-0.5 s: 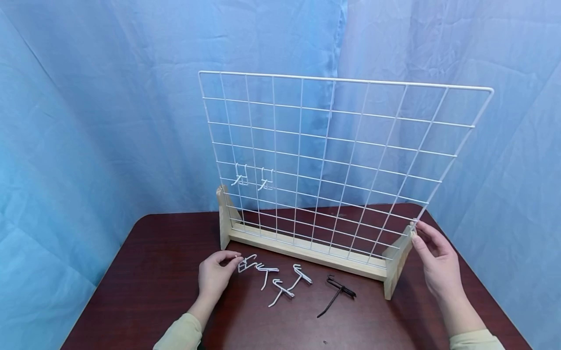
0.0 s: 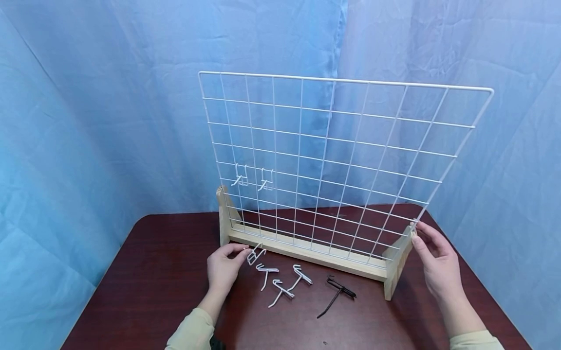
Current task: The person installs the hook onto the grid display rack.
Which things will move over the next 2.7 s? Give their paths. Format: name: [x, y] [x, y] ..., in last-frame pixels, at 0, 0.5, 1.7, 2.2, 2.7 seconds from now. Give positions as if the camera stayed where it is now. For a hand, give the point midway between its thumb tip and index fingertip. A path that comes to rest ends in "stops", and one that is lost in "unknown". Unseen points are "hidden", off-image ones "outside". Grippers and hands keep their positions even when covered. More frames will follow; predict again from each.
white metal hook: [255, 255] [266, 244] [281, 212] [285, 196] hidden
left hand: [255, 247] [262, 236] [279, 208] [282, 193] unknown

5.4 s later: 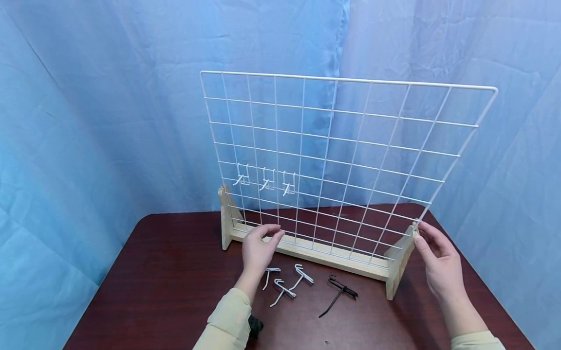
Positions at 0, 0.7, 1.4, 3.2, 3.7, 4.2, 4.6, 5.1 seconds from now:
left hand: [286, 228] [282, 239] [268, 252] [264, 272] [263, 269] [265, 268] stops

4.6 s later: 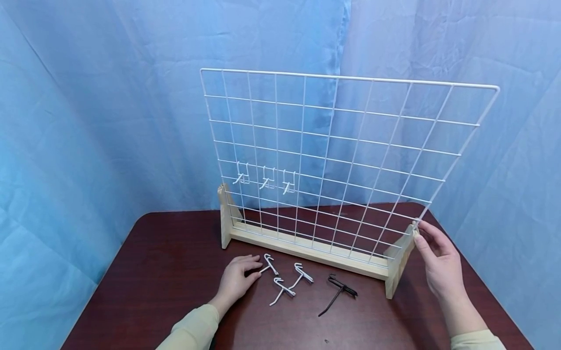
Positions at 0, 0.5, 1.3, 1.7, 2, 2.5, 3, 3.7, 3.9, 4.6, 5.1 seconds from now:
white metal hook: [269, 265] [271, 268] [271, 270] [268, 269] [267, 267] [262, 256] [272, 254] [288, 232] [294, 223] [310, 197] [309, 184]
left hand: [266, 267] [268, 269] [265, 268] [264, 265] [263, 262] [259, 252] [270, 246] [285, 224] [291, 216] [307, 189] [309, 175]

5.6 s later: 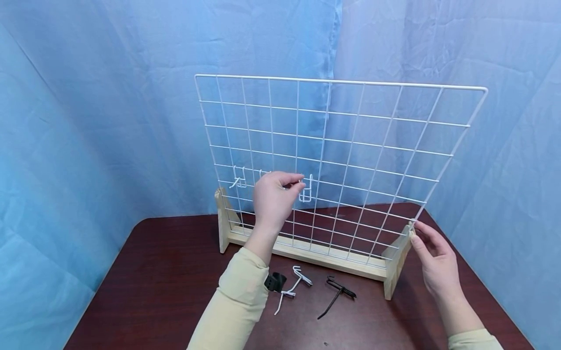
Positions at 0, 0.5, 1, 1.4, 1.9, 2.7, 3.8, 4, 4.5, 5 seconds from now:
left hand: [308, 179] [308, 188] [305, 200] [304, 213] [304, 230] [295, 259] [280, 285] [279, 289] [280, 294] [278, 289]

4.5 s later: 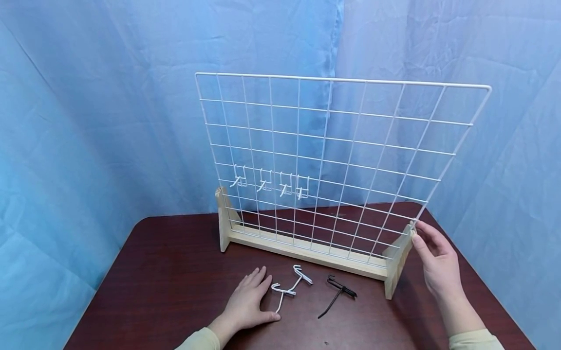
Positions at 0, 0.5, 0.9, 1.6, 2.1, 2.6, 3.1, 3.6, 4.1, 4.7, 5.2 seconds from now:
white metal hook: [283, 293] [283, 289] [284, 288] [284, 288] [287, 290] [285, 294] [283, 291] [273, 292] [272, 287] [285, 279] [295, 269]
left hand: [280, 294] [278, 288] [278, 287] [281, 288] [281, 287] [280, 289] [279, 286] [275, 279] [276, 274] [287, 265] [297, 254]

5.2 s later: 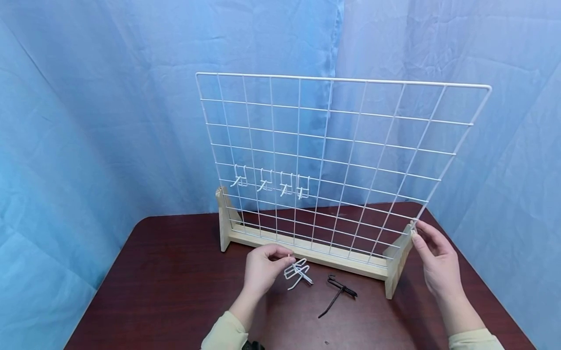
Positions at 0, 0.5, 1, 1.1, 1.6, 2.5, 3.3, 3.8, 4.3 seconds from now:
white metal hook: [295, 268] [303, 252] [317, 230] [319, 225] [328, 206] [332, 185] [332, 194] stops
left hand: [297, 254] [306, 238] [318, 214] [321, 209] [329, 190] [333, 175] [337, 186] [337, 196] [330, 211]

